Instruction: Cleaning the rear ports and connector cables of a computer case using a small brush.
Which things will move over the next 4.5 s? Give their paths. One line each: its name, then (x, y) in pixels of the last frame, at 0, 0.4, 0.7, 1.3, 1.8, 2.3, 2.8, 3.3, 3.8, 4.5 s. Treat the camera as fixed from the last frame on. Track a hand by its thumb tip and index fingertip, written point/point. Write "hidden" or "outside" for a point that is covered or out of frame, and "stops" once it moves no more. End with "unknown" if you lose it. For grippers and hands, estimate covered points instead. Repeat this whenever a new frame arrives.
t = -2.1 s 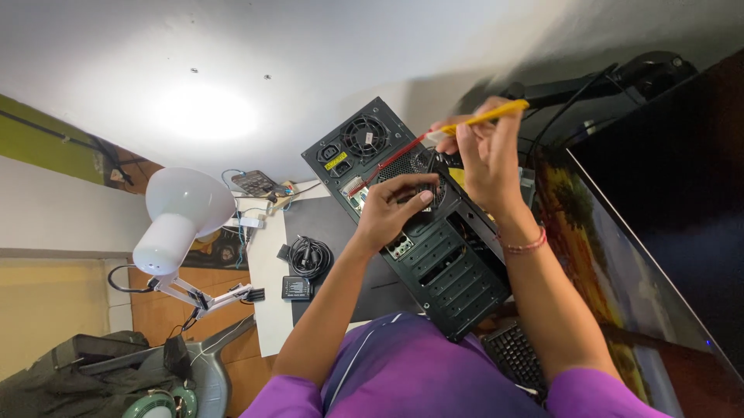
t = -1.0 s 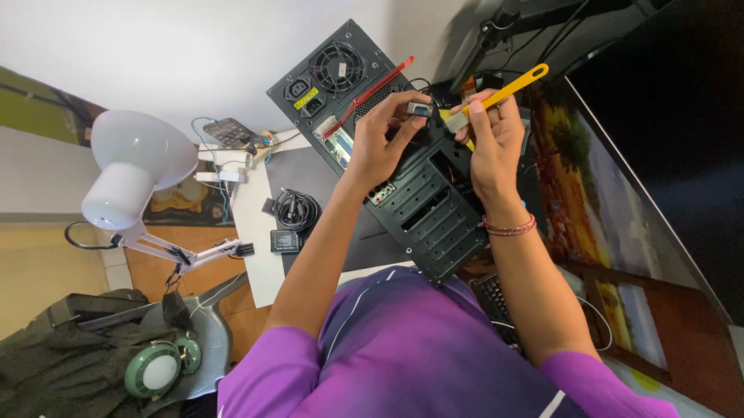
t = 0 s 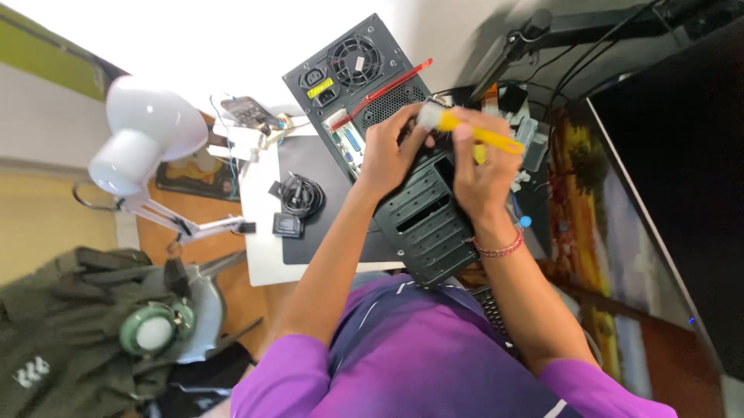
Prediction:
small yellow-handled paintbrush: (471, 130) (480, 132) (467, 123) (466, 133) (471, 133) (473, 130) (457, 130) (476, 125) (484, 126) (491, 126)
black adapter cable with connectors: (425, 120) (430, 111) (423, 109) (423, 112) (425, 108) stops
left hand: (428, 124)/(429, 106) (429, 123)/(430, 96) (428, 123)/(428, 94) (430, 128)/(425, 102) (424, 125)/(423, 84) (424, 122)/(416, 77) stops
right hand: (462, 125)/(461, 116) (473, 125)/(463, 113) (460, 115)/(454, 102) (456, 125)/(450, 112) (460, 126)/(454, 114) (462, 122)/(456, 112) (446, 124)/(441, 109) (467, 115)/(465, 102) (474, 117)/(472, 101) (485, 116)/(481, 101)

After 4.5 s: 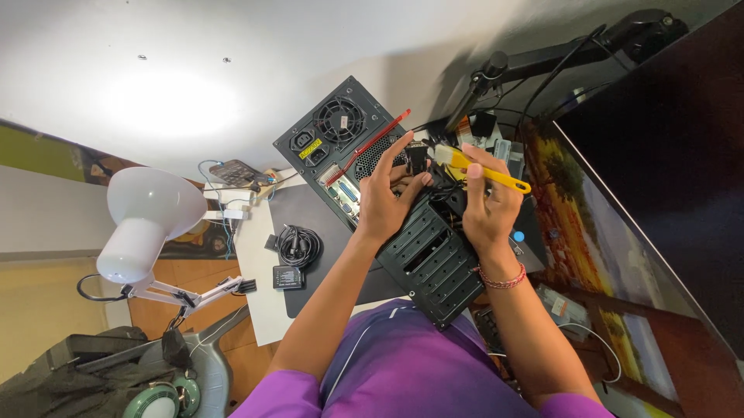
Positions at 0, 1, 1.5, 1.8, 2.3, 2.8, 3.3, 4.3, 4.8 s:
small yellow-handled paintbrush: (481, 171) (447, 186) (448, 189) (445, 189) (450, 187) (464, 178) (468, 181) (483, 171) (454, 182)
left hand: (429, 178)/(409, 133) (419, 180)/(417, 165) (419, 178)/(416, 163) (419, 179)/(417, 164) (419, 183)/(417, 167) (423, 178)/(415, 161) (425, 182)/(417, 171) (421, 182)/(418, 167) (427, 183)/(418, 163)
right hand: (475, 164)/(468, 150) (433, 182)/(428, 170) (432, 184)/(427, 170) (431, 182)/(429, 170) (437, 182)/(432, 170) (453, 171)/(448, 160) (456, 173)/(448, 165) (477, 164)/(467, 152) (443, 173)/(435, 164)

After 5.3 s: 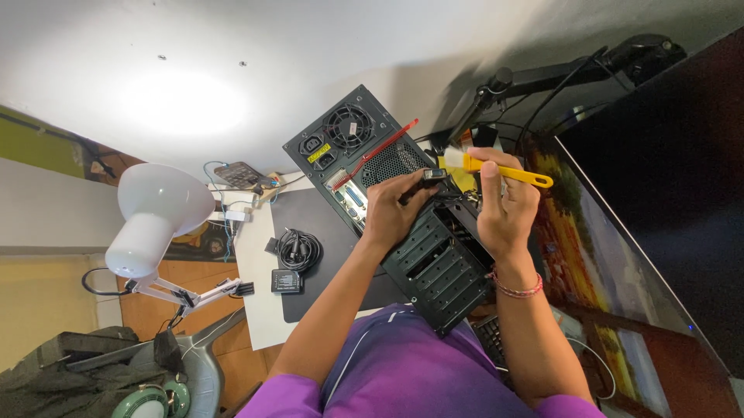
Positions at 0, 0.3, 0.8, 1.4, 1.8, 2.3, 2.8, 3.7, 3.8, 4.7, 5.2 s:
small yellow-handled paintbrush: (498, 170) (495, 169) (472, 182) (492, 178) (478, 186) (509, 181) (456, 201) (496, 173) (491, 179) (467, 188) (464, 186)
black adapter cable with connectors: (432, 175) (437, 183) (433, 206) (445, 215) (451, 220) (445, 213) (435, 198) (418, 179) (419, 179) (408, 174) (406, 174)
left hand: (432, 192)/(431, 169) (433, 194)/(435, 172) (423, 198)/(436, 182) (431, 212)/(446, 180) (443, 205)/(454, 171) (437, 211)/(441, 174) (430, 200)/(425, 169) (425, 182)/(431, 173) (424, 183)/(428, 172) (399, 167)/(407, 166) (405, 171)/(412, 171)
right hand: (486, 164)/(476, 153) (487, 164)/(470, 162) (461, 182)/(449, 188) (483, 177)/(470, 182) (462, 191)/(459, 190) (499, 178)/(476, 177) (437, 205)/(441, 184) (486, 170)/(470, 172) (485, 172)/(471, 169) (453, 185)/(448, 173) (452, 187)/(442, 174)

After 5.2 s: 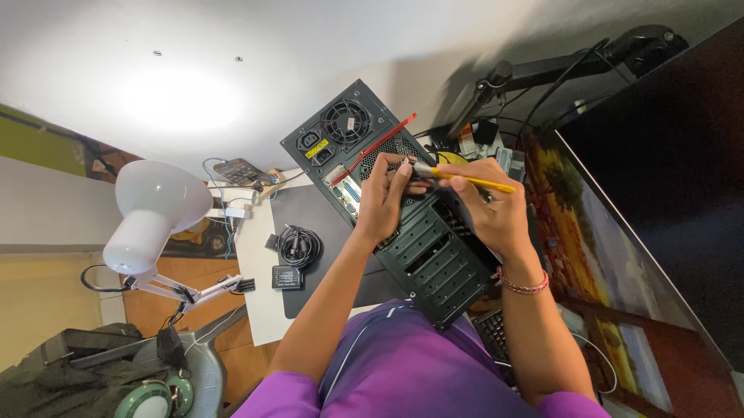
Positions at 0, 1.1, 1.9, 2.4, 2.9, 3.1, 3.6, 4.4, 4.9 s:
small yellow-handled paintbrush: (465, 179) (386, 166) (389, 171) stops
red toothbrush: (374, 146) (374, 146) (380, 139) (462, 150) (472, 126) (438, 115) (393, 122) (451, 203) (447, 195)
black adapter cable with connectors: (406, 167) (400, 196) (401, 199) (424, 182) (436, 176) (425, 170) (400, 169) (415, 173) (414, 177)
left hand: (405, 164)/(412, 164) (399, 202)/(400, 189) (400, 206)/(401, 192) (395, 197)/(398, 185) (403, 212)/(405, 198) (414, 220)/(404, 194) (414, 226)/(407, 179) (424, 229)/(419, 182) (424, 230)/(418, 183)
right hand: (452, 179)/(442, 166) (391, 174)/(374, 163) (401, 134)/(402, 128) (463, 175)/(452, 154) (464, 144)/(458, 136) (432, 135)/(418, 121) (409, 140)/(389, 117) (460, 204)/(457, 189) (457, 195)/(459, 181)

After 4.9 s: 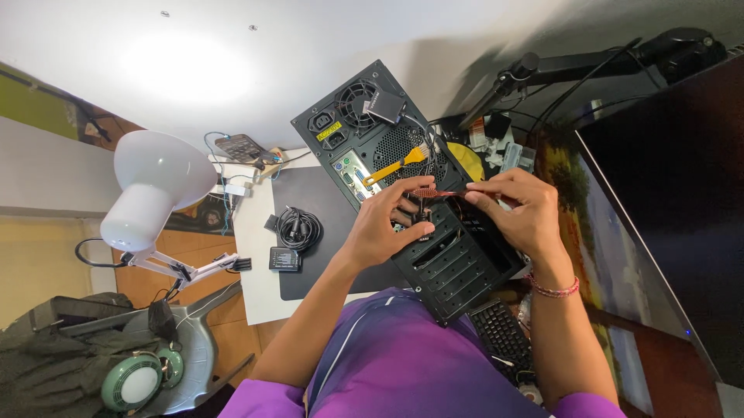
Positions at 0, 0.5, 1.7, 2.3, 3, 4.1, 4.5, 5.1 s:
red toothbrush: (459, 194) (461, 196) (470, 196) (467, 188) (467, 196) (466, 186) (465, 192) (471, 177)
left hand: (433, 229)/(431, 179) (433, 229)/(433, 182) (428, 213)/(417, 165) (422, 201)/(410, 175) (421, 198)/(411, 186) (418, 193)/(417, 198) stops
right hand: (470, 195)/(474, 180) (473, 197)/(476, 185) (475, 199)/(479, 188) (479, 192)/(481, 179) (479, 198)/(480, 187) (479, 189)/(479, 177) (479, 196)/(477, 184) (487, 182)/(488, 171)

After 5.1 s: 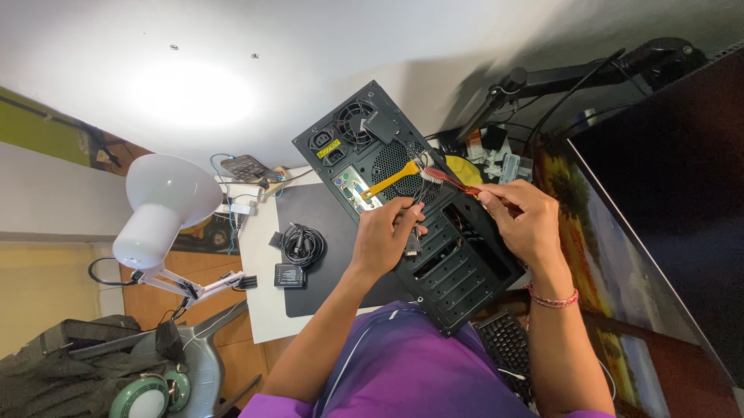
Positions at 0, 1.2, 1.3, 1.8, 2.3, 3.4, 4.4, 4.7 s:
red toothbrush: (467, 189) (475, 198) (471, 206) (465, 207) (473, 216) (474, 192) (482, 151) (496, 132)
left hand: (418, 209)/(417, 210) (419, 208)/(418, 207) (416, 208)/(418, 203) (414, 206)/(433, 201) (417, 209)/(433, 200) (420, 210)/(434, 204) (424, 211)/(428, 206) (435, 218)/(424, 198)
right hand: (483, 193)/(483, 183) (488, 201)/(485, 192) (485, 208)/(483, 198) (474, 209)/(473, 198) (483, 216)/(481, 208) (487, 194)/(487, 187) (496, 171)/(487, 192) (449, 178)/(476, 187)

